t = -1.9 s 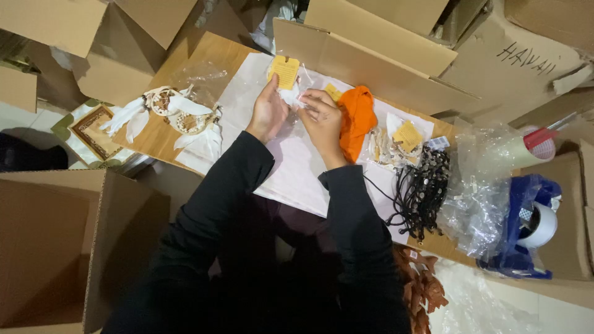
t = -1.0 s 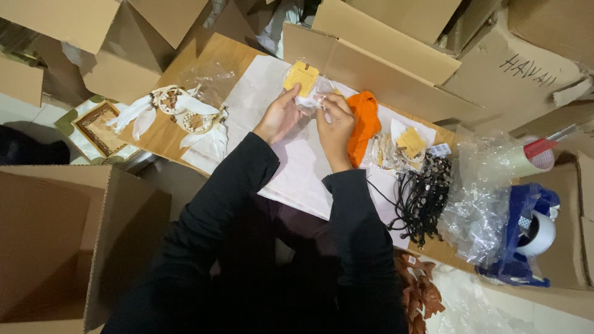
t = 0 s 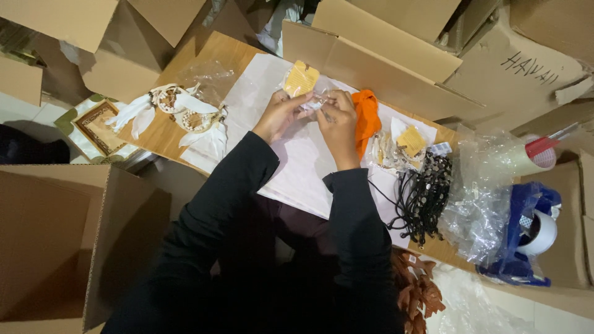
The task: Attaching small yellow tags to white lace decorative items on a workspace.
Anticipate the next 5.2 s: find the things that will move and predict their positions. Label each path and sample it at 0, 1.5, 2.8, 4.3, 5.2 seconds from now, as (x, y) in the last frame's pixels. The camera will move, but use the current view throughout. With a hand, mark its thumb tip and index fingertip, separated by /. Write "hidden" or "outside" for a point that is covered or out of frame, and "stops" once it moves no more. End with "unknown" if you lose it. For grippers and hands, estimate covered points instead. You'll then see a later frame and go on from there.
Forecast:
left hand: (315, 91)/(315, 90) (315, 89)/(309, 92) (315, 100)/(310, 91) (307, 84)/(304, 83) (311, 92)/(309, 90)
right hand: (319, 107)/(319, 109) (321, 103)/(320, 98) (327, 103)/(334, 96) (304, 115)/(313, 95) (318, 107)/(316, 102)

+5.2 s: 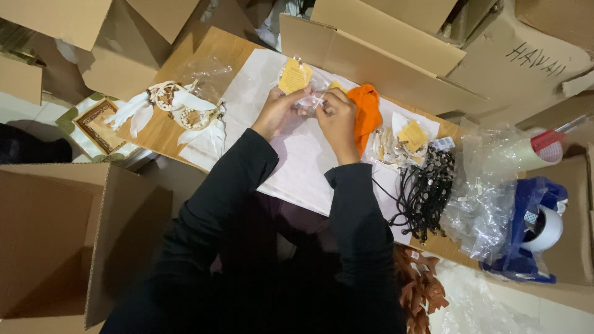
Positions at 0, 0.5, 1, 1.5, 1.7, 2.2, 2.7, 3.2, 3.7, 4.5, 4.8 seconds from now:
left hand: (311, 88)/(309, 86) (314, 93)/(307, 82) (314, 93)/(306, 80) (317, 91)/(314, 87) (325, 103)/(317, 88) (317, 101)/(310, 86) (319, 107)/(312, 90) (322, 107)/(313, 93) (316, 96)/(309, 86) (324, 102)/(321, 94) (311, 86)/(317, 86)
right hand: (318, 103)/(316, 98) (319, 99)/(316, 88) (313, 105)/(314, 87) (323, 102)/(320, 92) (324, 102)/(323, 92) (320, 103)/(322, 92) (325, 98)/(328, 91) (327, 95)/(346, 98) (318, 96)/(321, 92) (333, 98)/(330, 89) (324, 98)/(322, 90)

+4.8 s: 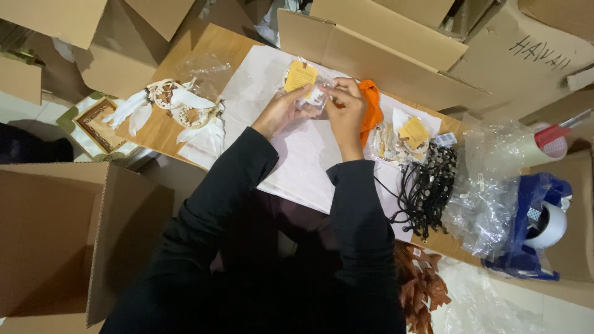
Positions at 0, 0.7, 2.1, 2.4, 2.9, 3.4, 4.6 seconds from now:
bagged white dreamcatcher with yellow tag: (304, 83) (306, 86) (315, 83) (313, 94) (312, 84) (304, 86) (309, 90)
left hand: (310, 83)/(316, 83) (320, 99)/(317, 89) (310, 96)/(317, 82) (316, 105)/(316, 88) (302, 87)/(309, 85) (298, 86)/(295, 88) (282, 73)/(302, 56)
right hand: (323, 95)/(321, 87) (323, 94)/(323, 84) (342, 82)/(344, 76) (332, 87)/(333, 80) (346, 93)/(339, 94) (330, 95)/(326, 86) (314, 98)/(325, 88)

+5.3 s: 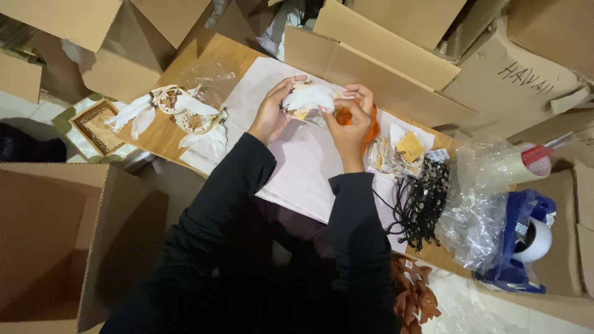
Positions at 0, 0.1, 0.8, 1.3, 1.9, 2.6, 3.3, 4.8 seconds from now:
bagged white dreamcatcher with yellow tag: (308, 100) (308, 100) (307, 106) (310, 106) (305, 104) (306, 103) (310, 113) (312, 109)
left hand: (291, 82)/(304, 75) (289, 80)/(302, 75) (297, 90)/(308, 83) (301, 95)/(311, 88) (295, 91)/(304, 86) (296, 90)/(300, 85) (309, 103)/(315, 95) (307, 104)/(311, 88)
right hand: (321, 106)/(333, 104) (323, 105)/(335, 103) (311, 109)/(308, 101) (317, 109)/(320, 105) (315, 110)/(314, 97) (319, 108)/(313, 95) (325, 108)/(322, 101) (318, 111)/(325, 94)

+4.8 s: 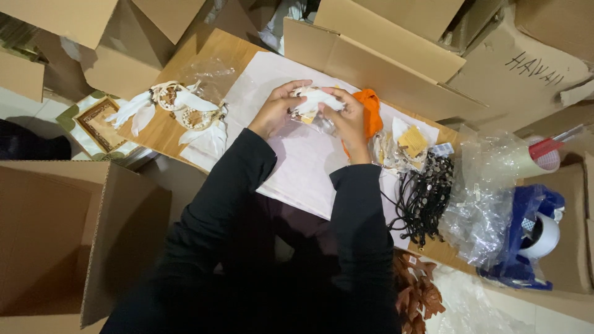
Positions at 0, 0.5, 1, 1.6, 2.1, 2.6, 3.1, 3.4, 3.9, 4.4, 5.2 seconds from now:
left hand: (307, 99)/(311, 82) (306, 94)/(313, 84) (308, 95)/(313, 83) (309, 96)/(310, 81) (311, 98)/(309, 84) (304, 88)/(301, 76) (312, 95)/(310, 83) (313, 95)/(310, 85) (310, 92)/(308, 81) (315, 98)/(312, 87) (307, 93)/(317, 93)
right hand: (318, 105)/(324, 88) (319, 110)/(326, 93) (320, 101)/(324, 95) (317, 106)/(324, 91) (322, 104)/(326, 89) (331, 96)/(336, 86) (331, 94)/(334, 89) (330, 93)/(341, 87) (330, 97)/(333, 94) (334, 91)/(346, 89) (325, 101)/(326, 103)

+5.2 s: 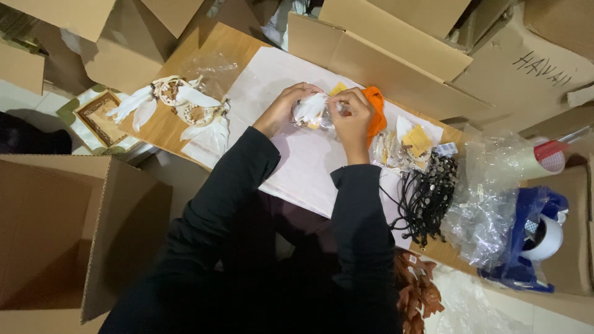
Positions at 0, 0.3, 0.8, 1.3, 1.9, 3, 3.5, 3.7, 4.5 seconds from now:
bagged white dreamcatcher with yellow tag: (312, 110) (314, 113) (315, 113) (314, 114) (316, 105) (314, 97) stops
left hand: (311, 91)/(321, 90) (310, 92)/(318, 92) (313, 97)/(322, 94) (314, 96)/(323, 95) (312, 95)/(319, 90) (313, 92)/(313, 81) stops
right hand: (330, 99)/(331, 101) (313, 109)/(319, 95) (319, 104)/(325, 96) (317, 103)/(323, 97) (316, 106)/(328, 90) (331, 95)/(338, 86) (332, 94)/(331, 86) (334, 97)/(336, 90) (348, 90)/(355, 86)

